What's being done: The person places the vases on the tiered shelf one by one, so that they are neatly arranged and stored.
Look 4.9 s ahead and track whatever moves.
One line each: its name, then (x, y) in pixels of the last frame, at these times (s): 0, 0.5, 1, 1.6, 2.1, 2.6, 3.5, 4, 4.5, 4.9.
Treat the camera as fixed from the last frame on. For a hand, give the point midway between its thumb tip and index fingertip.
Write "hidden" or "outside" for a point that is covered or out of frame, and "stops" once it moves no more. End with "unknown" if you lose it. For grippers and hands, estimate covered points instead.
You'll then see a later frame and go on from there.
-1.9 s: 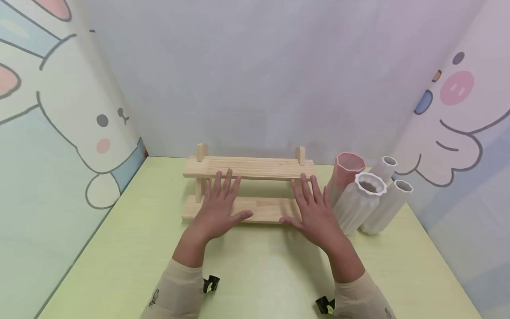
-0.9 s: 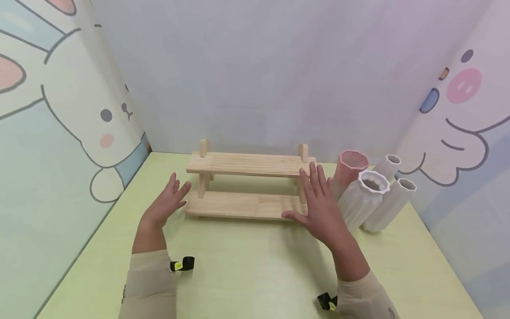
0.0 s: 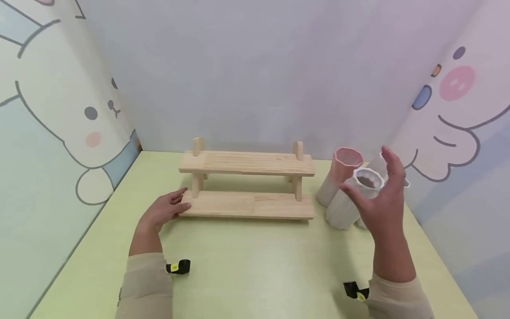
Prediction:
right hand: (365, 170) (375, 175) (370, 175) (367, 177) (366, 183) (366, 183) (366, 180) (365, 179) (363, 179) (361, 178)

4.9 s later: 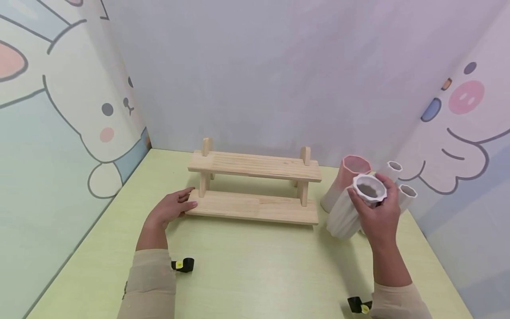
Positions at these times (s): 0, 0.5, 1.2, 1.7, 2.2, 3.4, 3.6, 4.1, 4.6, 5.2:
white ribbed wide-mouth vase: (351, 208) (348, 207) (344, 206) (343, 203) (341, 202) (331, 199) (331, 199) (329, 199) (327, 198) (322, 198)
right hand: (368, 185) (363, 184) (359, 182) (357, 180) (356, 179) (341, 173) (340, 173) (338, 173) (337, 174) (332, 175)

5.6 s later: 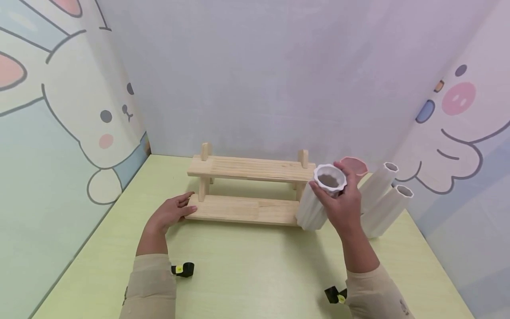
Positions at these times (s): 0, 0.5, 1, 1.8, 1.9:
white ribbed wide-mouth vase: (317, 198) (314, 199) (310, 199) (306, 199) (306, 199)
right hand: (326, 176) (322, 176) (317, 176) (313, 175) (312, 175)

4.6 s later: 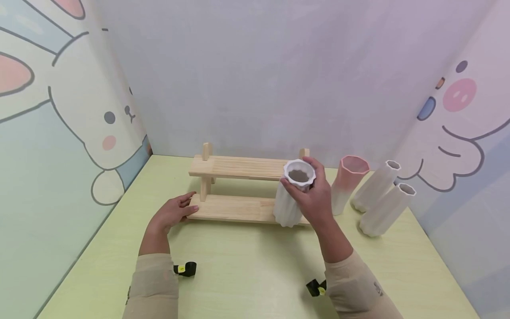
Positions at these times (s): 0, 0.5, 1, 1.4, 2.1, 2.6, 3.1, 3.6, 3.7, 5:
white ribbed wide-mouth vase: (292, 195) (289, 195) (286, 195) (284, 195) (281, 193) (279, 192) (275, 191) (272, 190) (271, 190) (261, 189)
right hand: (295, 171) (291, 171) (288, 172) (286, 171) (282, 170) (280, 168) (276, 168) (272, 166) (271, 166) (259, 164)

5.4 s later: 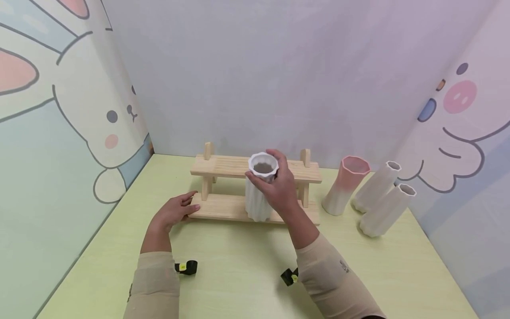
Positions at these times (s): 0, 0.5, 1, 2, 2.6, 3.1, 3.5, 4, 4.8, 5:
white ribbed wide-mouth vase: (260, 188) (255, 187) (250, 187) (240, 185) (234, 184) (228, 183) (225, 182) (221, 182) stops
right hand: (257, 163) (251, 162) (246, 161) (232, 159) (226, 158) (219, 157) (216, 155) (211, 155) stops

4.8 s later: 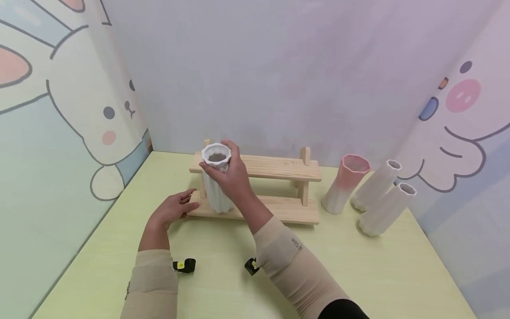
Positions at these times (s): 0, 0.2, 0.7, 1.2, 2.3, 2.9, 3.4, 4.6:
right hand: (210, 152) (210, 152) (210, 152) (212, 150) (238, 158) (248, 160) (260, 161) (283, 163)

